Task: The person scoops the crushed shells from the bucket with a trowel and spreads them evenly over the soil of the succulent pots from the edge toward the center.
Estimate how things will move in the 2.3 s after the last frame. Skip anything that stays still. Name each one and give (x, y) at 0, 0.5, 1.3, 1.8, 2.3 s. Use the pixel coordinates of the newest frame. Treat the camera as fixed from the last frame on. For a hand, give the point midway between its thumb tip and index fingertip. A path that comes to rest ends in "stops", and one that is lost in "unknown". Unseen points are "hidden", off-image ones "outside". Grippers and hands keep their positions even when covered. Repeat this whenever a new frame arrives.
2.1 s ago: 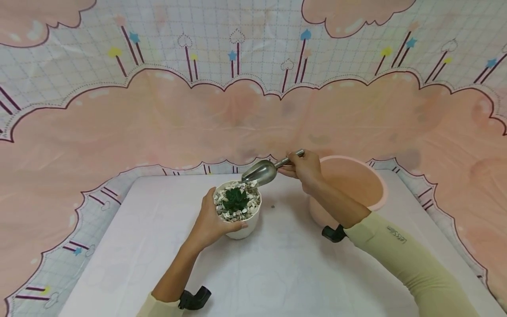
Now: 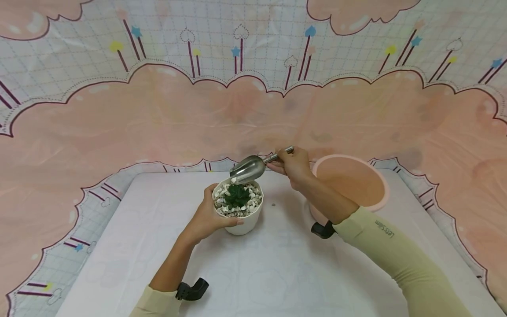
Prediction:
metal trowel: (257, 166) (255, 165) (338, 151) (349, 188) (344, 191)
right hand: (272, 151) (270, 149) (355, 131) (345, 168) (337, 173)

